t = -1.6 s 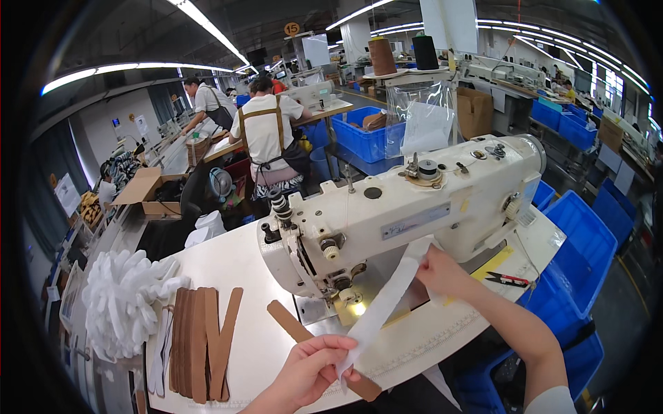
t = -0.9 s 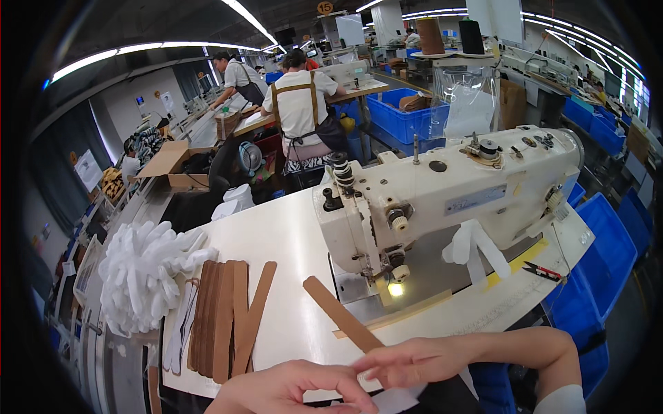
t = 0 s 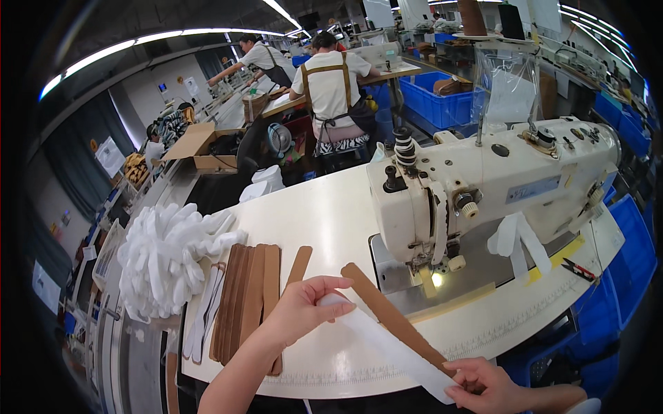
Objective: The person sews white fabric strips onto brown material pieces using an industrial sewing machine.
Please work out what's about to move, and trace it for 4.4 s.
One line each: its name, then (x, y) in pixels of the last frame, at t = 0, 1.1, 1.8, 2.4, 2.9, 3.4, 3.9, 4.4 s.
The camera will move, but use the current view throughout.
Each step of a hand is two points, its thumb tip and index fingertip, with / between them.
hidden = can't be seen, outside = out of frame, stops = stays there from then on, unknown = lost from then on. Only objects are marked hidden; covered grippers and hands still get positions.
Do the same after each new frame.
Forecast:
white fabric strip: (390, 347) (390, 323) (388, 321) (388, 320) (385, 317) (387, 316) (398, 326) (397, 335)
left hand: (351, 308)/(352, 289) (360, 286)/(355, 273) (359, 283)/(352, 274) (359, 285)/(353, 275) (360, 282)/(352, 265) (360, 278)/(352, 258) (364, 294)/(362, 280) (383, 309)/(376, 280)
right hand: (449, 389)/(442, 378) (440, 378)/(435, 365) (439, 378)/(436, 363) (438, 377)/(434, 360) (438, 378)/(434, 361) (439, 376)/(434, 359) (436, 377)/(433, 358) (449, 392)/(441, 396)

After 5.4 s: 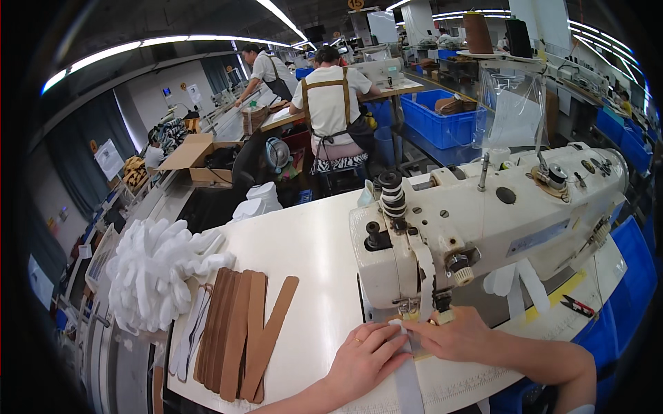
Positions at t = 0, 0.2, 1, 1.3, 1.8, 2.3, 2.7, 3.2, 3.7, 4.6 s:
white fabric strip: (408, 381) (406, 375) (406, 371) (406, 371) (407, 362) (405, 343) (399, 323) (396, 316) (371, 294) (327, 254)
brown material strip: hidden hidden hidden hidden hidden (406, 345) (400, 327) hidden hidden (327, 254)
left hand: (405, 357)/(405, 336) (406, 355)/(403, 333) (407, 346)/(401, 324) (409, 354)/(402, 328) (408, 352)/(401, 333) (410, 351)/(403, 335) (407, 351)/(404, 337) (404, 349)/(405, 338) (390, 344)/(398, 323) (354, 286)/(358, 271)

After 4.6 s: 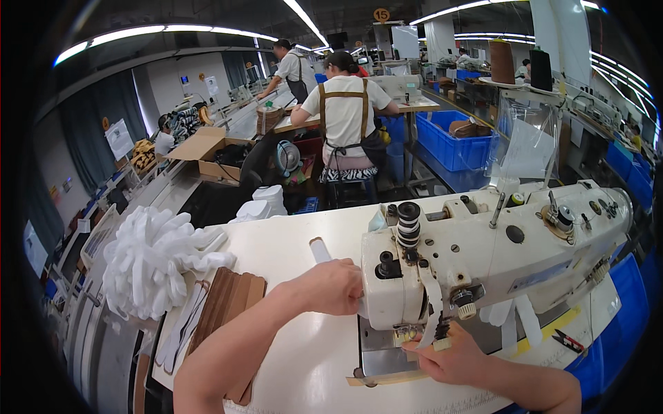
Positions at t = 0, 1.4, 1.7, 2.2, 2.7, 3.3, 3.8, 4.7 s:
white fabric strip: (331, 267) (400, 392) (399, 390) (400, 387) (399, 377) (399, 366) (396, 341) (392, 335)
brown material strip: (331, 267) hidden hidden hidden hidden (399, 368) (397, 346) hidden
left hand: (354, 301)/(360, 288) (393, 367)/(394, 346) (395, 364)/(395, 343) (402, 377)/(402, 349) (399, 376)/(398, 348) (402, 375)/(401, 348) (399, 376)/(397, 348) (391, 365)/(395, 354)

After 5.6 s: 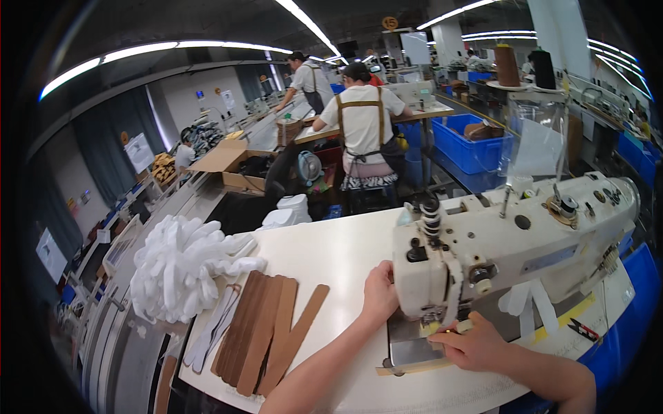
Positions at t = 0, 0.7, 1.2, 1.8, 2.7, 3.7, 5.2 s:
brown material strip: (294, 339) (294, 339) (306, 331) (387, 366) (394, 366) stops
white fabric strip: (524, 310) (524, 310) (524, 310) (526, 295) (515, 296) (516, 303) outside
white fabric strip: (543, 304) (543, 304) (543, 304) (544, 290) (536, 315) (542, 297) (542, 297)
left hand: (407, 273)/(401, 269) (215, 342)/(212, 332) (312, 341)/(312, 322) (377, 368)/(383, 354) (514, 310)/(502, 292) (512, 317)/(503, 321) (413, 388)/(423, 377)
right hand: (448, 349)/(433, 342) (460, 334)/(449, 336) (464, 339)/(449, 336) (523, 324)/(520, 307) (522, 275)/(516, 271) (516, 330)/(518, 308) outside

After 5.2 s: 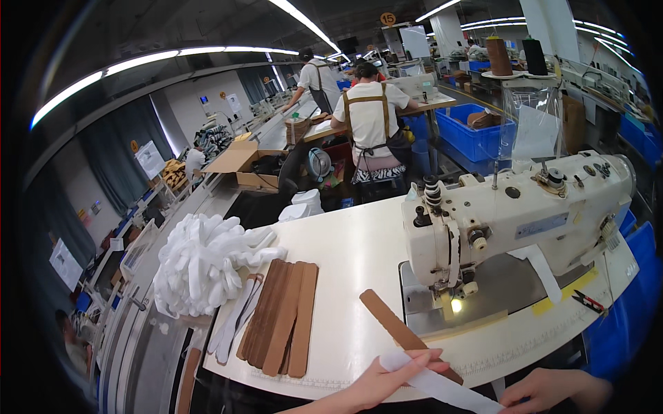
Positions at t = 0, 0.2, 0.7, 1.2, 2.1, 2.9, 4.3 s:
white fabric strip: (440, 387) (428, 397) (405, 355) (404, 334) stops
left hand: (427, 355)/(436, 347) (383, 378)/(392, 373) (366, 318)/(365, 302) (380, 306)/(378, 295) (377, 307)/(378, 297) (380, 308)/(381, 298) (371, 301)/(367, 279)
right hand: outside outside/(478, 413) (456, 401)/(453, 380) (450, 383)/(444, 374) stops

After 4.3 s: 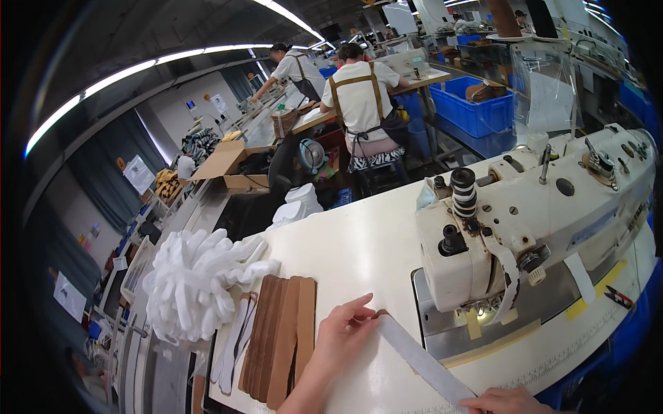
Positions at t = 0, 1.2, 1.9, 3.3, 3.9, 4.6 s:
left hand: (376, 322)/(369, 296) (380, 315)/(379, 290) (409, 345)/(415, 330) outside/(467, 407) outside outside
right hand: (475, 412)/(467, 404) (474, 409)/(466, 403) (470, 410)/(464, 401) outside outside outside

